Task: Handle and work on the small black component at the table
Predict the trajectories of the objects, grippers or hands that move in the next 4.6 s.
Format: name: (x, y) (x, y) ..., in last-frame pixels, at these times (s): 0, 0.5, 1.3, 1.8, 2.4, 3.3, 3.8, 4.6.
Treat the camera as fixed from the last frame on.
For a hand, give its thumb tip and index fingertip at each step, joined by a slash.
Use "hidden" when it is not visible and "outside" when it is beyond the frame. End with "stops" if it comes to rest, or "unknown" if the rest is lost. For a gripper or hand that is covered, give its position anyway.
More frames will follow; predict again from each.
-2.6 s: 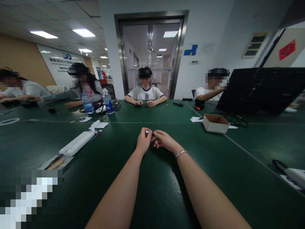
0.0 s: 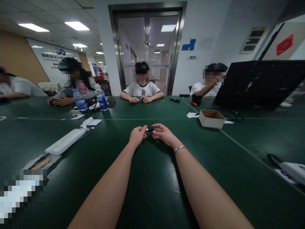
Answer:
left hand: (146, 126)/(146, 133) (146, 125)/(146, 133) (144, 124)/(145, 135) (144, 124)/(145, 135) (144, 124)/(145, 136) (147, 129)/(148, 124) stops
right hand: (151, 133)/(153, 127) (151, 133)/(153, 127) (151, 133)/(153, 126) (151, 133)/(152, 126) (150, 133)/(152, 126) (154, 123)/(153, 131) stops

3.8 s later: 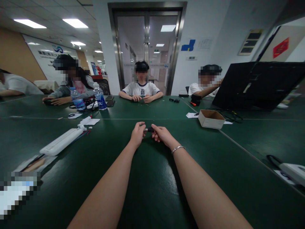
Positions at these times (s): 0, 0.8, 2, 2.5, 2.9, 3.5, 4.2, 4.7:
right hand: (151, 125)/(153, 133) (152, 124)/(153, 132) (151, 125)/(152, 131) (151, 125)/(152, 132) (151, 125)/(152, 131) (150, 125)/(153, 132) (150, 128)/(150, 124) (150, 127)/(151, 125)

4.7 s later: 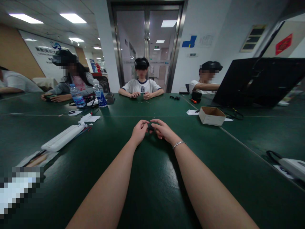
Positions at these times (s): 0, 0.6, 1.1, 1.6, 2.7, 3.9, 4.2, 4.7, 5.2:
left hand: (147, 124)/(149, 124) (145, 123)/(144, 123) stops

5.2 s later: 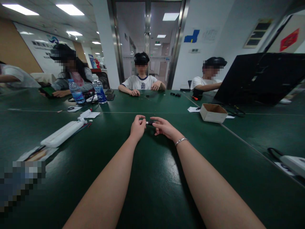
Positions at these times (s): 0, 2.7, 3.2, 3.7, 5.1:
small black component with metal tip: (151, 123) (158, 124) (156, 124) (155, 124) (153, 123)
right hand: (152, 125)/(150, 119) (155, 129)/(155, 127) (152, 128)/(151, 125) (151, 127)/(152, 126) (153, 125)/(152, 122)

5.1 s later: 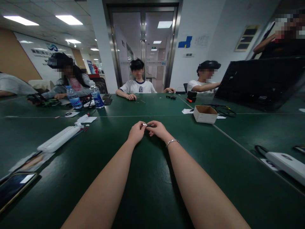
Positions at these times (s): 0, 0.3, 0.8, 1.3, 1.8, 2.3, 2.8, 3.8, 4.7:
left hand: (145, 126)/(146, 125) (145, 126)/(146, 125) (145, 125)/(146, 126) (144, 123)/(145, 129) (145, 122)/(144, 130) (144, 121)/(142, 132) (143, 121)/(141, 131) (147, 125)/(145, 126) (144, 126)/(144, 122)
right hand: (147, 128)/(147, 125) (151, 125)/(149, 123) (150, 126)/(149, 122) (150, 126)/(149, 122) (150, 126)/(149, 121) (149, 126)/(148, 122) (149, 128)/(148, 122) (150, 122)/(150, 123) (148, 120)/(150, 129)

